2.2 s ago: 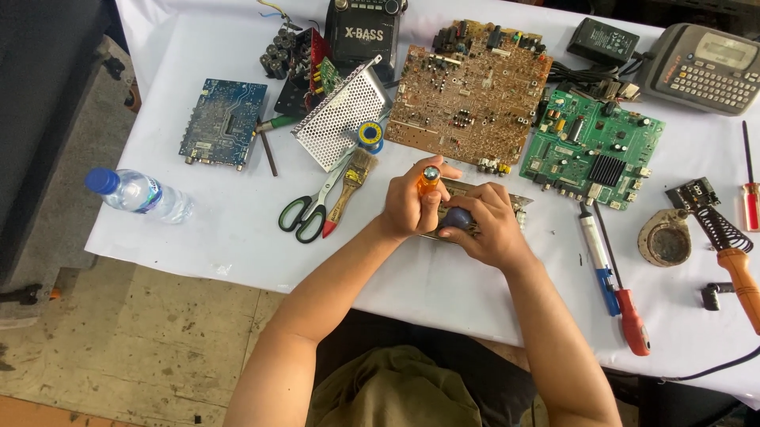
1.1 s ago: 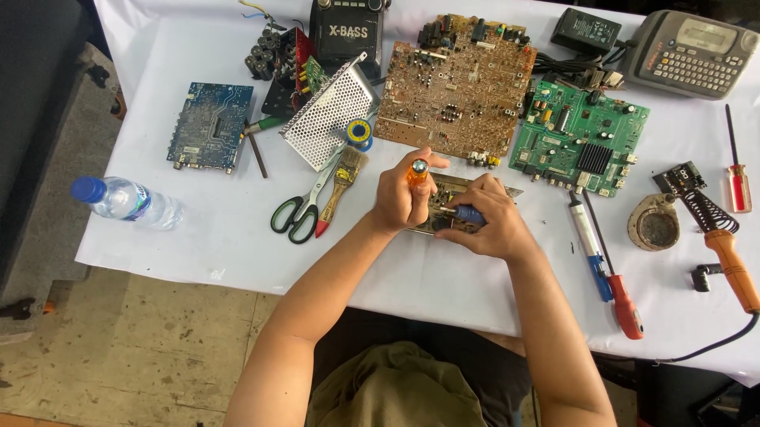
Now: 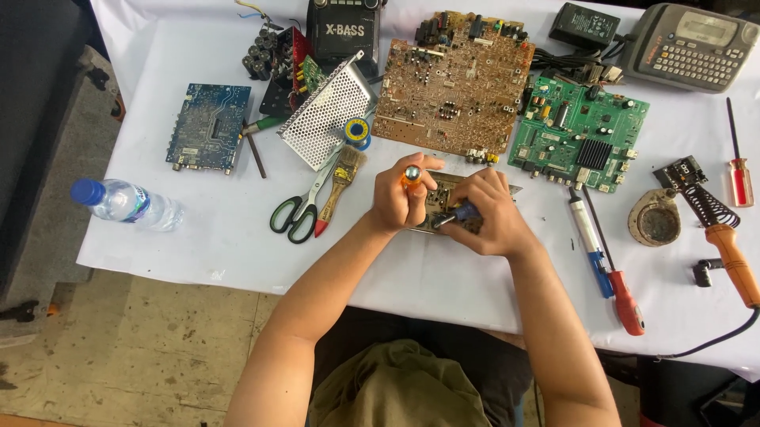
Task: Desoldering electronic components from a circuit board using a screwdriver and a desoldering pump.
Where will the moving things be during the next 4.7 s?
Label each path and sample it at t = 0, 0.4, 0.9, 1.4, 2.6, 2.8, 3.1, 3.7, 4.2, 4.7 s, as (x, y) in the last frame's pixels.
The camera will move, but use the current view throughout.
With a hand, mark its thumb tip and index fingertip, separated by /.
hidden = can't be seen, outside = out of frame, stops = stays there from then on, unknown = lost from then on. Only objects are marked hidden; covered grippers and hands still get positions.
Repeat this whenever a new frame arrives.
orange-handled screwdriver: (411, 178) (419, 191) (419, 173) (436, 164) (430, 168) (427, 170) (430, 168) (430, 169) (423, 168) (422, 170)
blue-handled screwdriver: (462, 213) (480, 187) (476, 202) (465, 196) (468, 203) (484, 204) (479, 204) (486, 206) (490, 205) (494, 200)
left hand: (419, 190)/(422, 153) (433, 203)/(432, 168) (429, 185)/(422, 152) (448, 174)/(434, 142) (446, 179)/(432, 148) (443, 180)/(431, 149) (441, 179)/(431, 145) (441, 180)/(433, 148) (437, 179)/(424, 145) (439, 182)/(426, 149)
right hand: (439, 228)/(449, 205) (468, 188)/(481, 175) (452, 208)/(468, 189) (453, 200)/(458, 187) (452, 206)/(457, 195) (466, 206)/(470, 199) (463, 209)/(466, 201) (470, 210)/(474, 205) (476, 211)/(478, 206) (479, 203)/(482, 200)

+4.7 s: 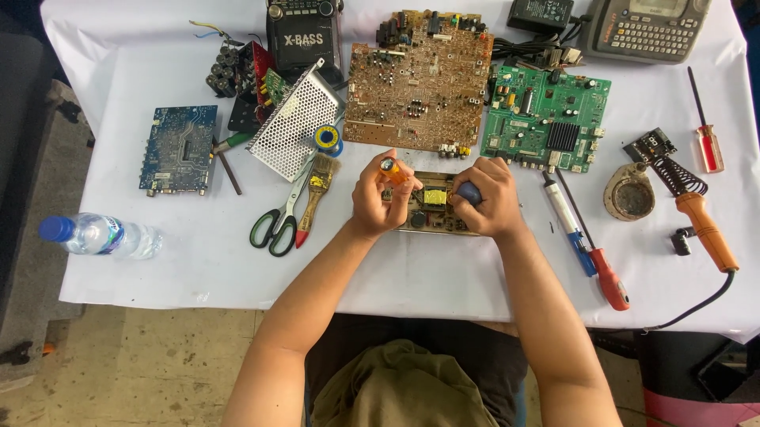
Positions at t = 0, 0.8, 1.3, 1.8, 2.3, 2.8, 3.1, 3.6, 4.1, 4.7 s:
orange-handled screwdriver: (392, 172) (408, 186) (420, 193) (433, 192) (428, 194) (422, 195) (428, 195) stops
blue-handled screwdriver: (468, 193) (466, 196) (464, 196) (469, 193) (480, 186) (488, 179) (488, 180) (484, 180) stops
left hand: (410, 181)/(393, 150) (426, 195)/(412, 164) (439, 204)/(428, 173) (442, 206)/(444, 177) (438, 210)/(439, 185) (437, 206)/(435, 183) (444, 205)/(441, 182) (445, 206)/(442, 182) (448, 209)/(446, 183) (451, 210)/(448, 185)
right hand: (453, 198)/(456, 195) (450, 203)/(454, 198) (448, 203)/(452, 198) (453, 198)/(457, 194) (464, 189)/(468, 189) (477, 180)/(480, 181) (473, 181)/(478, 180) (471, 183)/(476, 182) (468, 184)/(472, 183) (466, 185)/(469, 183)

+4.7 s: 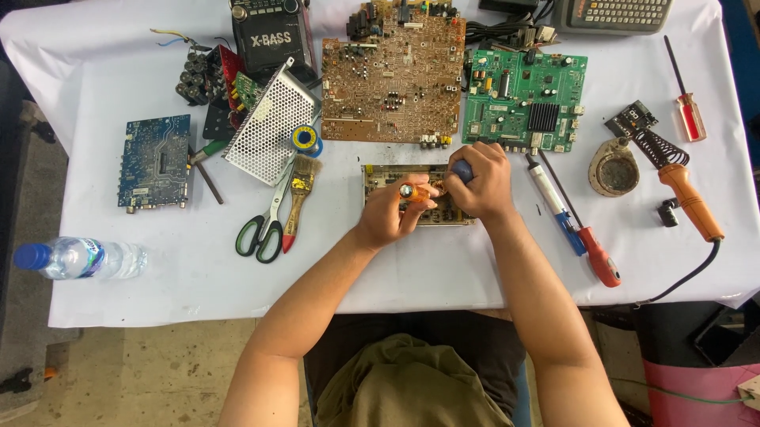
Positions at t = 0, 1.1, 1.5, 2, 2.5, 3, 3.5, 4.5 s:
blue-handled screwdriver: (462, 171) (484, 153) (480, 152) (475, 154) (473, 154) (474, 156) (478, 155) (495, 148)
left hand: (434, 203)/(429, 178) (432, 196)/(426, 181) (436, 194)/(430, 181) (437, 200)/(434, 185) (438, 202)/(436, 187) stops
right hand: (449, 176)/(452, 174) (470, 150)/(474, 147) (465, 149)/(470, 147) (460, 150)/(465, 150) (460, 151)/(465, 150) (458, 154)/(463, 152) (461, 151)/(466, 151) (479, 145)/(483, 146)

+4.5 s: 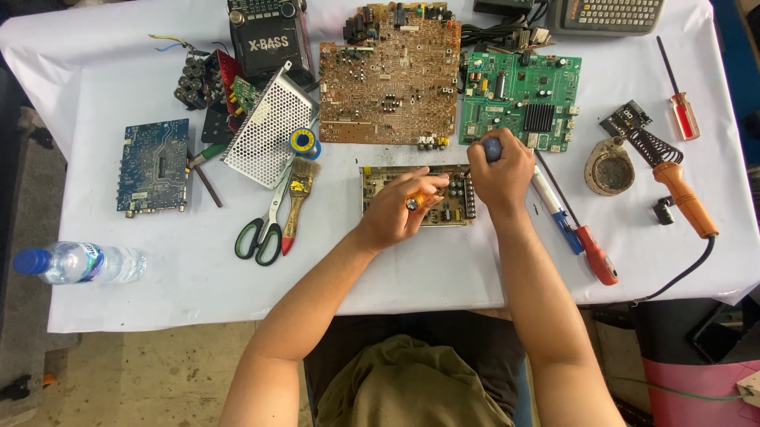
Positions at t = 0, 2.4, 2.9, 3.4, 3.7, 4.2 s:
orange-handled screwdriver: (418, 200) hidden hidden (343, 316) (320, 155) (342, 152)
blue-handled screwdriver: (490, 148) (487, 146) (486, 146) (485, 147) (474, 153) (472, 160)
right hand: (475, 146)/(479, 147) (472, 147)/(475, 145) (471, 146)/(473, 145) (473, 145)/(472, 145) (459, 147)/(459, 150) (457, 155)/(457, 156)

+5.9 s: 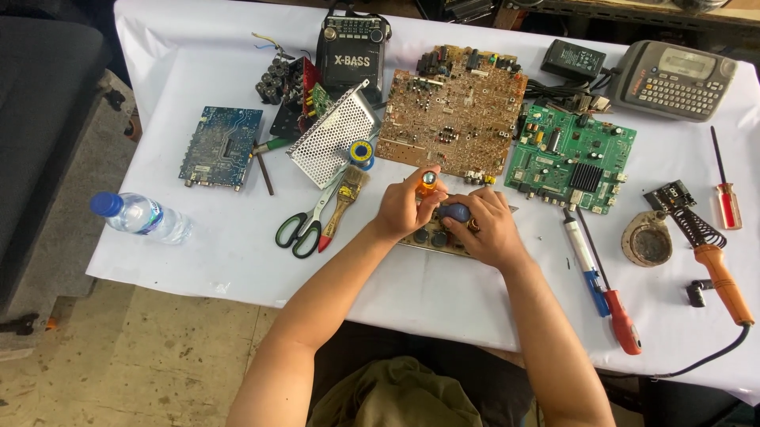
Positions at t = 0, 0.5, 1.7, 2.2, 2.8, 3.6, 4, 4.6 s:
left hand: (444, 194)/(437, 167) (438, 191)/(431, 166) (439, 189)/(434, 165) (439, 190)/(437, 166) (434, 187)/(431, 161) stops

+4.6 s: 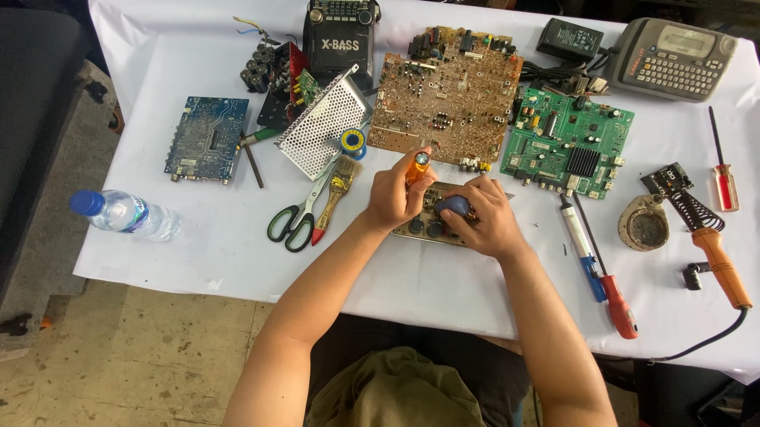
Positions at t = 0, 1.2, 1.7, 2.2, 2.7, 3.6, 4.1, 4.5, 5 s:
blue-handled screwdriver: (454, 205) (455, 205) (455, 205) (462, 198) (464, 193) stops
left hand: (426, 178)/(424, 148) (413, 173)/(420, 148) (414, 176)/(420, 151) (418, 173)/(419, 157) (420, 179)/(423, 164) (429, 186)/(433, 165) stops
right hand: (444, 210)/(447, 195) (444, 211)/(448, 195) (445, 210)/(448, 195) (449, 203)/(455, 185) (451, 197)/(458, 182) stops

